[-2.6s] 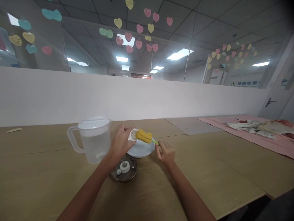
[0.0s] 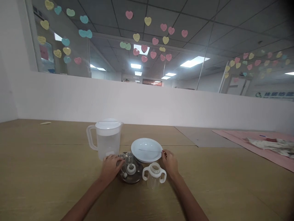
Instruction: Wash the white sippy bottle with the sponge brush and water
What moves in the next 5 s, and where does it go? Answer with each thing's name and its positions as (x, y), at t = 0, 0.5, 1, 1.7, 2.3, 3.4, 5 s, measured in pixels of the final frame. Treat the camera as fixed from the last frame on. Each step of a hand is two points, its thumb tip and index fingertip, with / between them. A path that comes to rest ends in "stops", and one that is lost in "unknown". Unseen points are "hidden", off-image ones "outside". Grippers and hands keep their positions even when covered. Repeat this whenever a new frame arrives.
thin wire straw brush: (150, 150) (150, 150) hidden hidden (145, 143) (143, 145) hidden
weighted straw with round top disc: (124, 173) (130, 149) (142, 156) (138, 154) (140, 155) (138, 154) hidden
left hand: (124, 160)/(123, 163) (132, 150)/(131, 147) (142, 158)/(145, 157) (139, 155)/(142, 155) (140, 156)/(143, 157) (139, 155)/(142, 156) (138, 156)/(141, 158)

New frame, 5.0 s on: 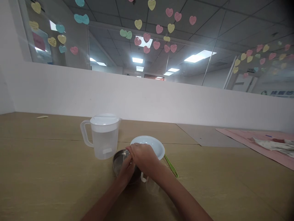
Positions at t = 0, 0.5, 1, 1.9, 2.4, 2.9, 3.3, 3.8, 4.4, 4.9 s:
white sippy bottle with handles: (152, 184) (152, 184) (152, 184) (152, 184) (152, 184) (152, 184) (152, 184) (152, 184) (152, 184) (156, 175)
thin wire straw brush: hidden hidden hidden hidden hidden (145, 147) (151, 143) (146, 150) stops
weighted straw with round top disc: hidden hidden hidden hidden hidden (140, 160) (137, 158) (138, 156) (147, 151) (143, 151)
right hand: (132, 155)/(128, 153) (135, 155)/(134, 156) (136, 153)/(136, 155) (125, 157)/(129, 159) (119, 160)/(132, 160) (150, 134)/(152, 148) (159, 134)/(158, 136) (155, 138)/(155, 135) (149, 152)/(148, 153) (144, 150)/(144, 155)

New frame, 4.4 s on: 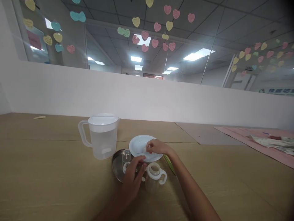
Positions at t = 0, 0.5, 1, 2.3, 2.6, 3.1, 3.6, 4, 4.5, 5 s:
white sippy bottle with handles: (154, 176) (154, 175) (149, 172) (148, 172) (148, 172) (148, 172) (148, 172) (148, 172) (148, 172) (150, 170)
weighted straw with round top disc: (146, 150) (142, 151) (149, 141) (148, 164) stops
white screw collar with spout: (126, 168) (126, 168) (126, 168) (128, 163) (131, 148) (135, 153) (137, 150) (141, 148) (139, 151) (151, 142)
left hand: (145, 165)/(146, 159) (157, 185)/(153, 163) (151, 178)/(146, 159) (126, 161)/(130, 159) (129, 155)/(130, 153) (133, 155)/(134, 153) (135, 157)/(135, 157) (138, 156)/(138, 158) (137, 156)/(137, 157) (145, 165)/(145, 158)
right hand: (148, 151)/(147, 152) (143, 149)/(143, 154) (147, 139)/(146, 141) (154, 153)/(147, 149) (140, 153)/(136, 139) (134, 161)/(128, 153) (134, 160)/(133, 150) (136, 157)/(136, 146) (138, 159)/(135, 150) (150, 149)/(148, 142)

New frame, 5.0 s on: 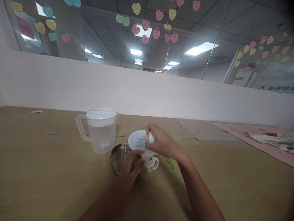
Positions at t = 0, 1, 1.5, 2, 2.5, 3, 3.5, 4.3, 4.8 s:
white screw collar with spout: (150, 138) (149, 157) stops
clear dome cap: (125, 150) (125, 150) (125, 150) (125, 150) (125, 150) (125, 150) (125, 150) (121, 144) (148, 140)
left hand: (143, 160)/(144, 153) (151, 168)/(146, 149) (150, 168)/(145, 148) (151, 167)/(145, 147) (149, 167)/(145, 149) (149, 167)/(145, 150) (145, 166)/(142, 149) (126, 147)/(118, 138) (146, 164)/(139, 146)
right hand: (148, 144)/(147, 137) (151, 155)/(145, 154) (154, 154)/(146, 158) (145, 148)/(147, 152) (147, 149)/(144, 145) (146, 151)/(143, 144) (144, 150)/(145, 147) (140, 147)/(138, 136) (145, 151)/(142, 137)

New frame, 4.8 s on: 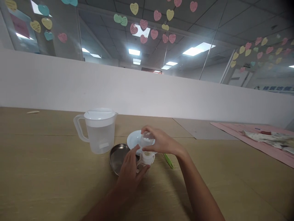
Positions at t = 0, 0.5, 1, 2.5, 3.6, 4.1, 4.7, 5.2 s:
weighted straw with round top disc: hidden hidden hidden hidden hidden hidden (156, 140) (148, 141)
white screw collar with spout: (148, 155) (148, 155) (148, 155) (148, 155) (147, 154) (150, 152) (160, 129) (143, 141)
clear dome cap: (147, 139) (146, 153) (147, 151) (149, 138) hidden hidden hidden hidden
left hand: (145, 164)/(138, 146) (148, 167)/(142, 148) (147, 169)/(143, 150) (146, 171)/(144, 150) (147, 169)/(144, 150) (147, 171)/(144, 151) (144, 166)/(141, 149) (137, 156)/(140, 151)
right hand: (144, 150)/(141, 137) (149, 163)/(144, 149) (151, 165)/(142, 147) (148, 145)/(147, 136) (145, 160)/(138, 149) (154, 145)/(144, 143) (162, 123)/(159, 119) (145, 136)/(145, 135)

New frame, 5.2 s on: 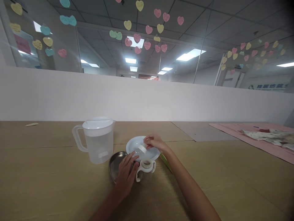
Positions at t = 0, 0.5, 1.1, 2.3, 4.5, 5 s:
white screw collar with spout: (142, 148) (149, 142) (136, 154) (131, 157) (142, 156) (142, 156)
translucent plastic water pitcher: (99, 140) (99, 140) (99, 140) (99, 140) (101, 140) (120, 136)
left hand: (137, 164)/(140, 158) (136, 163)/(140, 158) (137, 162)/(142, 158) (135, 161)/(132, 150) (89, 126)/(89, 133) (116, 120)/(114, 123)
right hand: (144, 142)/(144, 141) (151, 137)/(150, 135) (136, 145)/(135, 144) (129, 157)/(128, 154) (159, 134)/(158, 135) (160, 137)/(158, 141)

